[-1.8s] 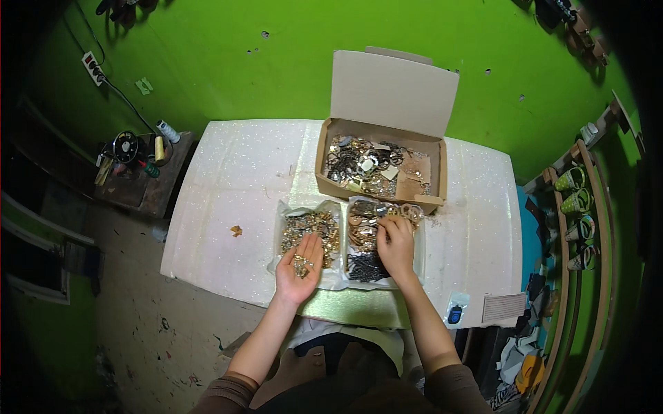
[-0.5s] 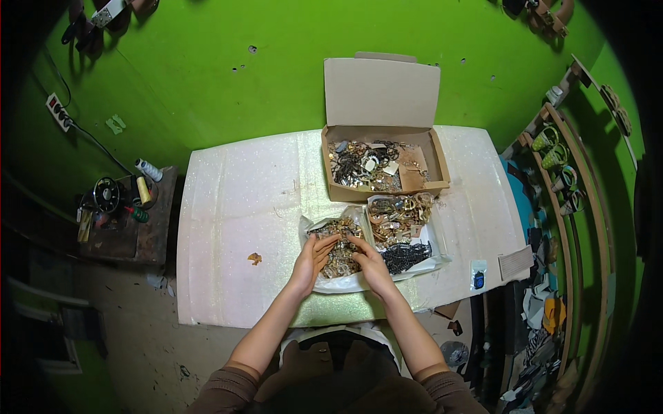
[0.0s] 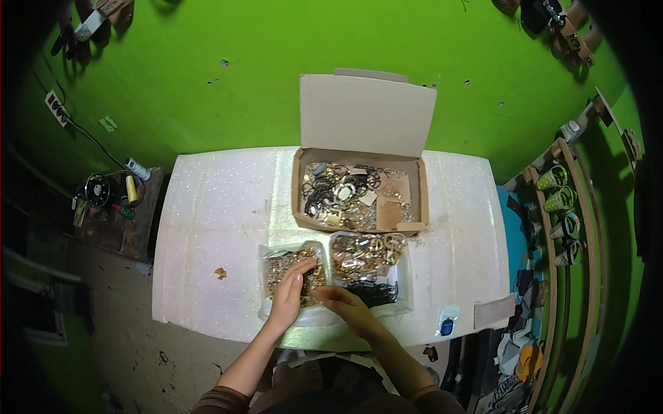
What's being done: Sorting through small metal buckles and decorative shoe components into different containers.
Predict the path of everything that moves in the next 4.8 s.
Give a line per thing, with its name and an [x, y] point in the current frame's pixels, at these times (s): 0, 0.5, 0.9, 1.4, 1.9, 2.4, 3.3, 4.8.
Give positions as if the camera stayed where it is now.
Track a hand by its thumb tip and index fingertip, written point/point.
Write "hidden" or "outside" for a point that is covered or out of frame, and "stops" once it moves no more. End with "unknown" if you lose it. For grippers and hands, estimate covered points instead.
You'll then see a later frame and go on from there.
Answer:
square pale gold plate: [368, 198] [368, 198] [358, 201] [345, 205] [332, 210] [301, 205] [299, 205] hidden
tangle of black beaded strips: [321, 194] [321, 194] [321, 194] [321, 194] [321, 194] [321, 194] [320, 196] [339, 202]
left hand: [298, 272]/[311, 263] [352, 204]/[353, 204] [332, 186]/[343, 187] [314, 191]/[328, 189] [320, 196]/[330, 180] [289, 198]/[299, 182] [285, 197]/[299, 183] [321, 205]/[335, 190]
right hand: [327, 302]/[319, 289] [394, 204]/[386, 201] [368, 203]/[371, 198] [373, 192]/[377, 192] [357, 185]/[353, 182] [345, 205]/[329, 189] [330, 203]/[320, 190] [357, 191]/[345, 181]

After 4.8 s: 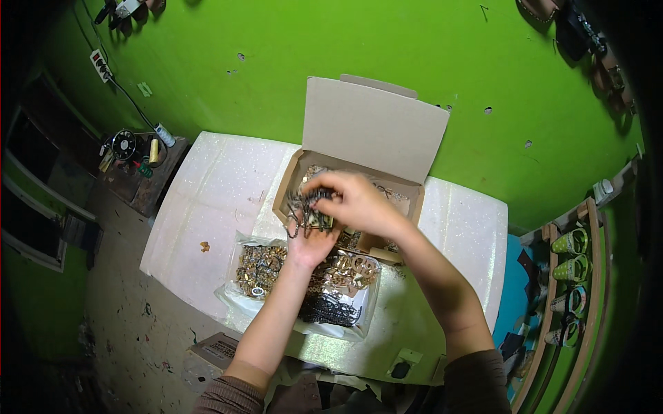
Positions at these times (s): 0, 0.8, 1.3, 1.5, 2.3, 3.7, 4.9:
square pale gold plate: hidden hidden [249, 271] [250, 271] [259, 280] [266, 288] [258, 275]
tangle of black beaded strips: [309, 210] [211, 272] [222, 277] [223, 278] [246, 290] [243, 297] [230, 279]
black beaded strip: hidden hidden [227, 270] [283, 280] [340, 306] hidden hidden
left hand: [303, 209]/[320, 198] [249, 250]/[259, 250] [245, 252]/[253, 252] [247, 253]/[252, 255] [247, 266]/[254, 263] [259, 270]/[267, 269] [253, 258]/[258, 259]
right hand: [320, 203]/[312, 190] [231, 258]/[231, 253] [233, 260]/[232, 253] [287, 271]/[281, 262] [358, 312]/[357, 306] [275, 297]/[281, 287] [269, 282]/[278, 272]

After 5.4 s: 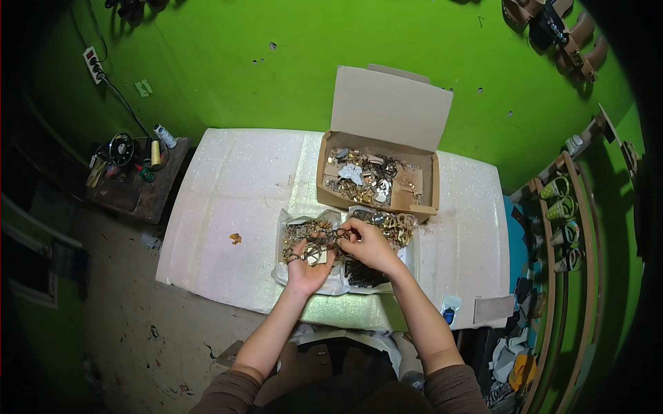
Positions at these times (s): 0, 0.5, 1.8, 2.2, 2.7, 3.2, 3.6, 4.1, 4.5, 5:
square pale gold plate: [316, 254] [326, 252] [308, 255] [307, 256] [309, 259] [316, 260] [306, 258] [301, 262] [305, 257] [316, 257]
black beaded strip: [338, 236] [389, 237] [370, 269] [378, 268] hidden hidden hidden hidden hidden hidden
black beaded strip: hidden [324, 256] [304, 259] [303, 260] [306, 261] [316, 258] [304, 256] [301, 246] [361, 249] [370, 275]
shiny ornate metal buckle: hidden [326, 256] [309, 260] [307, 260] [311, 263] [317, 264] [307, 262] [301, 266] [306, 261] [317, 261]
left hand: [306, 241]/[315, 235] [312, 241]/[320, 235] [291, 248]/[294, 238] [292, 249]/[294, 239] [295, 249]/[300, 242] [305, 246]/[312, 241] [296, 243]/[304, 239] [292, 244]/[301, 243] [297, 241]/[306, 240] [305, 242]/[313, 239]
right hand: [343, 243]/[345, 235] [391, 242]/[388, 231] [379, 273]/[375, 267] [394, 268]/[388, 266] [371, 269]/[363, 262] [343, 252]/[341, 250] [323, 253]/[323, 241] [314, 243]/[318, 238] [366, 240]/[367, 237] [384, 275]/[378, 275]

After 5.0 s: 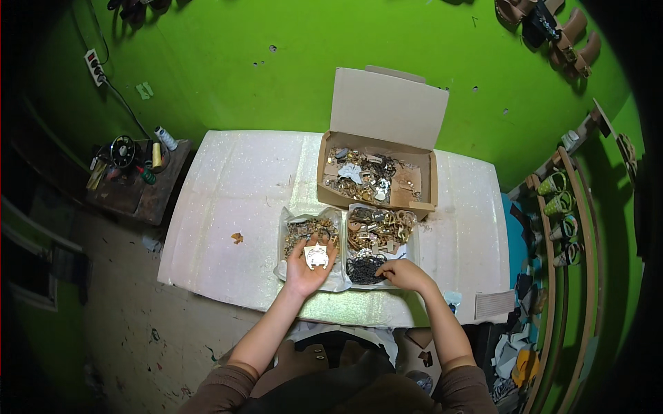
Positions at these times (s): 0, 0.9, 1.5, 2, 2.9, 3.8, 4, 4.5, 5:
square pale gold plate: [316, 255] [332, 261] [325, 254] [317, 255] [304, 255] [372, 237] stops
shiny ornate metal buckle: [317, 259] [338, 265] [376, 235] [357, 236] hidden hidden hidden hidden hidden
left hand: [305, 240]/[313, 237] [320, 250]/[331, 242] [312, 242]/[322, 235] [306, 242]/[316, 236] [296, 240]/[308, 236] [330, 230]/[343, 226] [345, 237]/[354, 231] [361, 247]/[362, 242] [367, 242]/[367, 237]
right hand: [384, 272]/[378, 272] [348, 265]/[348, 261] [376, 234]/[376, 232] [360, 245]/[360, 240] [366, 246]/[367, 239] [376, 245]/[379, 229] [378, 243]/[375, 232] stops

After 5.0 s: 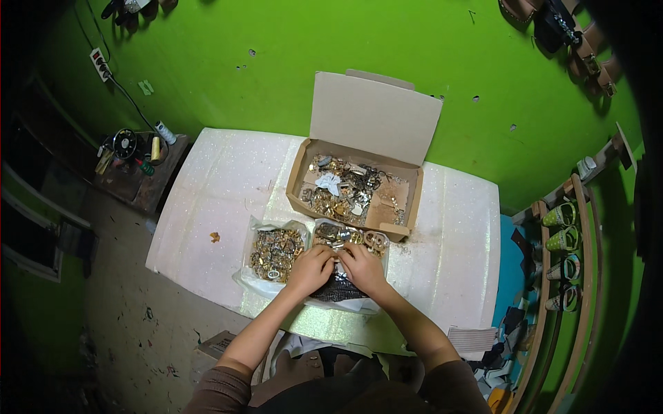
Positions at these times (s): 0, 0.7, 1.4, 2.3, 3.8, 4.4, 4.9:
bunch of dark and gold ornaments: [360, 177] [356, 182] [359, 178] [348, 137] [318, 186] [325, 193] [319, 189]
shiny scalloped metal plate: hidden hidden hidden hidden hidden [339, 183] [324, 182]
left hand: [331, 259]/[333, 254] [334, 190]/[336, 185] [333, 183]/[332, 177] [322, 178]/[338, 180] [312, 179]/[324, 173] [322, 183]/[337, 178] [317, 181]/[327, 173]
right hand: [344, 260]/[343, 252] [358, 194]/[368, 181] [368, 184]/[371, 178] [354, 130]/[357, 124] [360, 227]/[361, 212] [345, 184]/[350, 180] [366, 177]/[361, 171]

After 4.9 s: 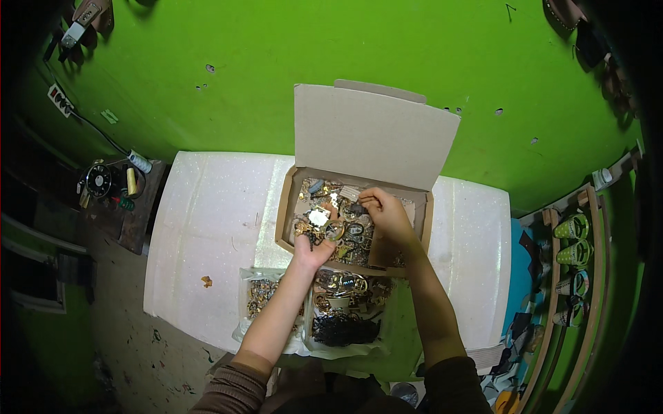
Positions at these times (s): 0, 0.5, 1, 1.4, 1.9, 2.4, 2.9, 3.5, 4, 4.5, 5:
bunch of dark and gold ornaments: [314, 228] [311, 226] [309, 237] [322, 254] [280, 305] [259, 310] [259, 309] [272, 297] [273, 300] [273, 299] [268, 297]
shiny scalloped metal plate: [319, 216] [314, 213] [311, 226] [322, 241] [281, 293] [263, 298] [268, 293] [274, 287] [275, 291] [273, 290] [267, 286]
gold ring buckle: hidden [331, 226] [328, 236] [310, 265] [288, 301] [263, 310] [270, 308] [279, 306] [282, 308] [283, 307] hidden
dark gold metal buckle: hidden hidden hidden hidden hidden hidden [254, 317] [320, 285] [328, 290] [325, 288] hidden
left hand: [311, 215]/[321, 205] [309, 212]/[318, 202] [302, 224]/[312, 213] [316, 237]/[328, 227] [274, 290]/[280, 280] [258, 296]/[266, 289] [261, 293]/[276, 293] [271, 279]/[282, 281] [272, 283]/[280, 281] [267, 281]/[278, 280] [265, 278]/[272, 279]
right hand: [367, 207]/[361, 199] [360, 244]/[359, 229] [365, 237]/[368, 229] [343, 264]/[344, 253] [316, 307]/[313, 300] [288, 328]/[287, 319] [265, 323]/[258, 310] [321, 293]/[325, 283] [337, 292]/[338, 284] [334, 290]/[336, 279] [280, 320]/[277, 309]

